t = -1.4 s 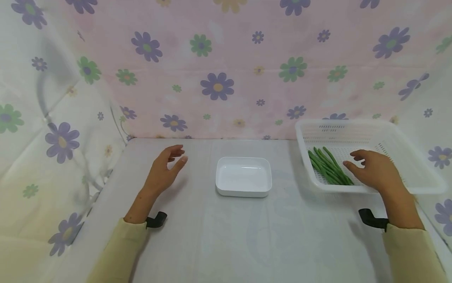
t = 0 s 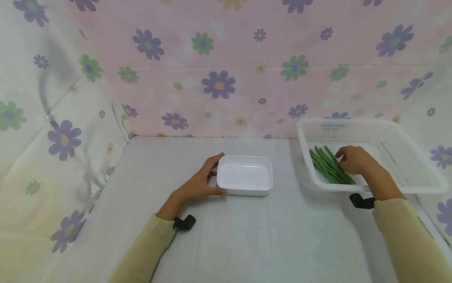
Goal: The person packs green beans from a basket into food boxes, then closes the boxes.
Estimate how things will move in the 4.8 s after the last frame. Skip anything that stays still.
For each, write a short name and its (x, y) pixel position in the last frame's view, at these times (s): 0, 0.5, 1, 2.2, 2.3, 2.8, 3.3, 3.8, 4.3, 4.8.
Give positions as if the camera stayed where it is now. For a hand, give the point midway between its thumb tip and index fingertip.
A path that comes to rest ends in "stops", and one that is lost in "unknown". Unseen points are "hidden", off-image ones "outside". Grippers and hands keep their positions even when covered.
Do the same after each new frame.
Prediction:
green bean: (338, 163) (339, 164) (344, 158) (336, 136) (333, 136) (299, 141) (269, 151) (253, 158) (246, 169) (245, 175)
right hand: (335, 162) (338, 162) (341, 159) (334, 141) (330, 141) (296, 147) (267, 156) (249, 163) (244, 173) (243, 177)

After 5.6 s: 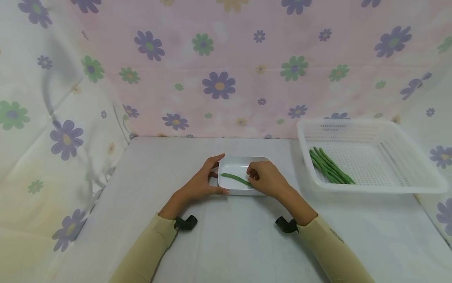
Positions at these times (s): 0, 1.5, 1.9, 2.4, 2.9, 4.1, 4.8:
green bean: hidden hidden hidden hidden (330, 162) (333, 162) (333, 150)
right hand: (244, 178) (303, 147) (321, 146) (330, 156) (332, 164) (337, 167) (338, 158)

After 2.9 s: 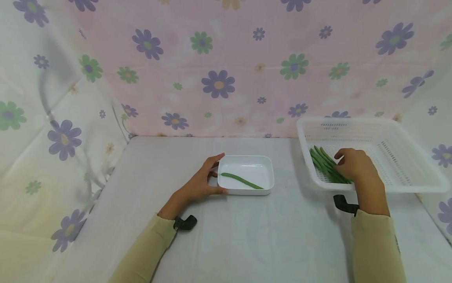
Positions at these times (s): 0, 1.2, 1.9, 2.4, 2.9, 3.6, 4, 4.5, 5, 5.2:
green bean: (331, 161) (334, 162) (334, 149) (321, 141) (298, 144) (263, 157) (249, 163) (247, 172) (245, 174) (245, 176)
right hand: (332, 163) (338, 166) (338, 157) (327, 151) (306, 154) (273, 164) (259, 171) (252, 176) stops

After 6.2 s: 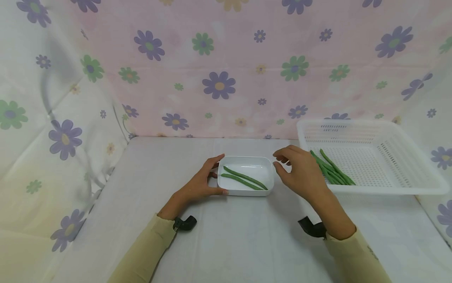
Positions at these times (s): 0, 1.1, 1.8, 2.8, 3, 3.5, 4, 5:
green bean: (335, 167) (335, 167) (335, 167) (332, 168) (332, 168) (332, 166) (332, 162) (316, 152)
right hand: (270, 160) (321, 147) (333, 161) (332, 170) (331, 170) (332, 169) (332, 166) (316, 157)

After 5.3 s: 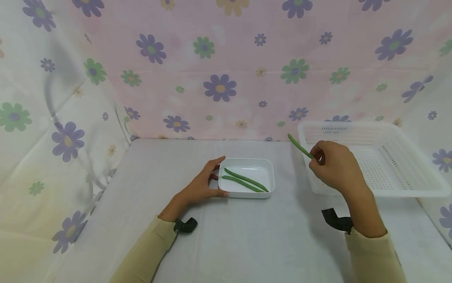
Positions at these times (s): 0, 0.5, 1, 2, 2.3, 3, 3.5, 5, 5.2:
green bean: (306, 153) (289, 155) (266, 163) (248, 173) (247, 174) (249, 176) stops
right hand: (308, 160) (292, 161) (270, 168) (248, 177) (245, 176) (245, 178) (251, 171) (316, 150) (317, 152)

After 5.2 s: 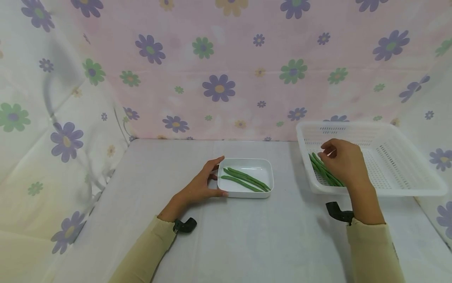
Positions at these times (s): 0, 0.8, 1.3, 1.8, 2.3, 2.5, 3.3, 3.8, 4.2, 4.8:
green bean: hidden hidden (328, 170) (327, 170) (328, 168) (329, 165) (326, 151) (316, 147) (298, 147) (269, 153)
right hand: (315, 152) (319, 164) (319, 174) (322, 173) (325, 170) (326, 168) (328, 159) (321, 156) (303, 156) (276, 161)

